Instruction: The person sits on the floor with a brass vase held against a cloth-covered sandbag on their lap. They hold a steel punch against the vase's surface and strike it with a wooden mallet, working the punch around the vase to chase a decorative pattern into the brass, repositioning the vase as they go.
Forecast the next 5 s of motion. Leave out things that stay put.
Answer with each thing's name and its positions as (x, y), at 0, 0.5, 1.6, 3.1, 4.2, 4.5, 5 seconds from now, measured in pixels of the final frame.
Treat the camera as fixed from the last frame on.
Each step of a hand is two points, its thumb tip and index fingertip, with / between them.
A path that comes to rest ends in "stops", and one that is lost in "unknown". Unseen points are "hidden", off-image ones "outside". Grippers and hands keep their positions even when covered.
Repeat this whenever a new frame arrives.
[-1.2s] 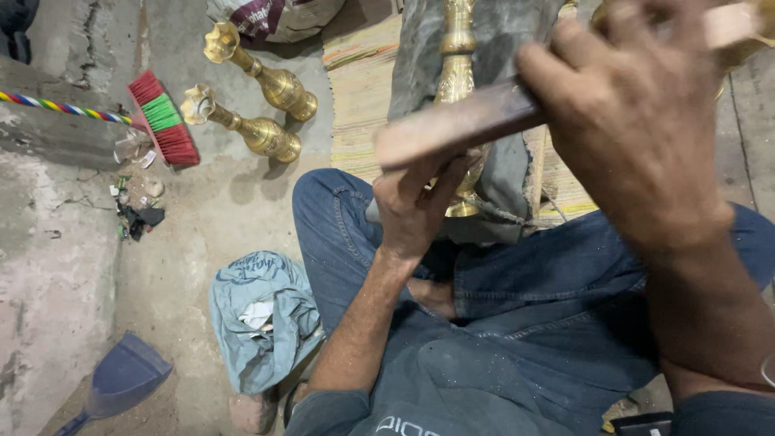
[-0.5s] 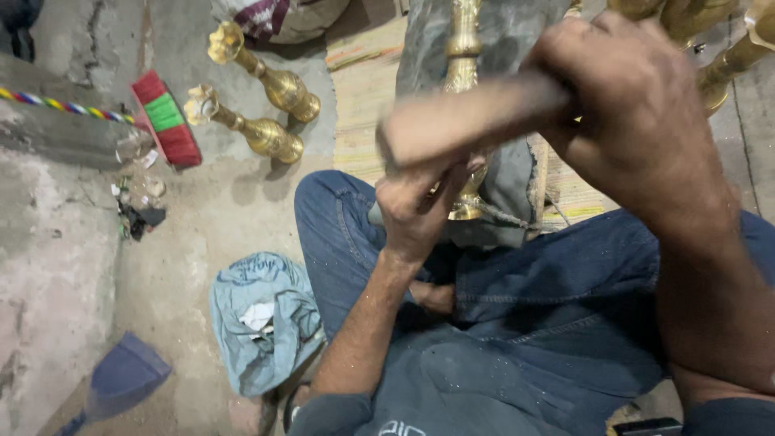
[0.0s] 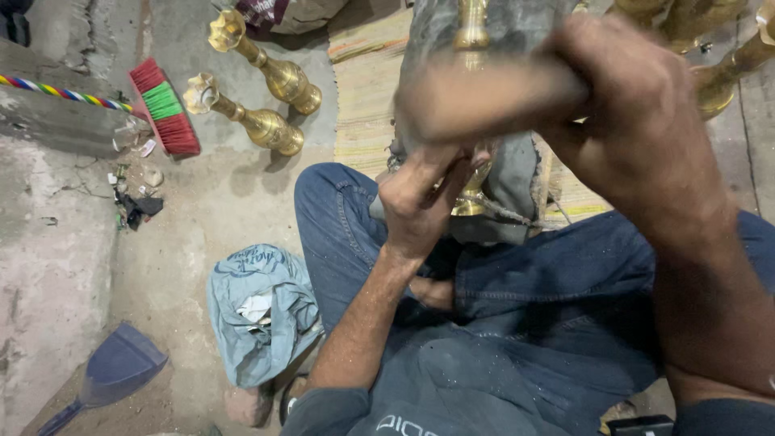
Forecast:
wooden block mallet: (539, 90) (578, 81) (566, 93) (570, 92) (554, 92) stops
left hand: (475, 163)/(462, 140) (476, 165)/(460, 143) (469, 166)/(463, 149) (465, 168)/(458, 149) (466, 169)/(461, 149) (470, 172)/(461, 152) (460, 184)/(454, 163)
right hand: (530, 104)/(554, 71) (566, 62)/(575, 59) (547, 95)/(560, 76) (550, 80)/(559, 66) (526, 91)/(535, 65) (532, 81)/(545, 66) (501, 102)/(528, 66)

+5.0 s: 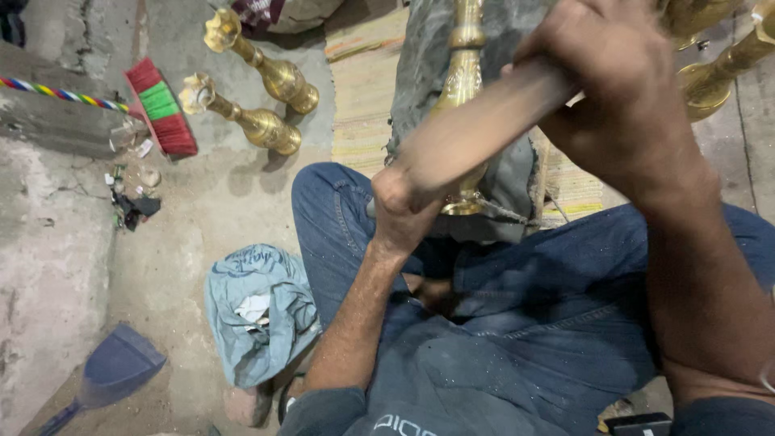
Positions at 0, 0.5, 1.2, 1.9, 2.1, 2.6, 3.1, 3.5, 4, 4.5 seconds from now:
wooden block mallet: (545, 87) (551, 73) (544, 82) (565, 70) (553, 76) (483, 84) (539, 42) (572, 59) (584, 84) (586, 85)
steel punch: hidden hidden hidden hidden hidden (360, 122) (475, 130) (480, 135) (474, 154) (474, 151)
left hand: (457, 182)/(451, 161) (460, 173)/(453, 146) (455, 170)/(451, 145) (448, 173)/(454, 140) (443, 174)/(449, 144) (377, 128)/(364, 99) (477, 161)/(483, 122) (471, 167)/(472, 128) (472, 168)/(478, 143) (474, 168)/(473, 141)
right hand: (497, 99)/(524, 63) (542, 91)/(551, 83) (522, 90)/(542, 67) (507, 85)/(525, 62) (497, 95)/(513, 66) (448, 138)/(485, 65) (504, 80)/(536, 22) (566, 62)/(569, 35) (574, 80)/(582, 68) (588, 93)/(591, 74)

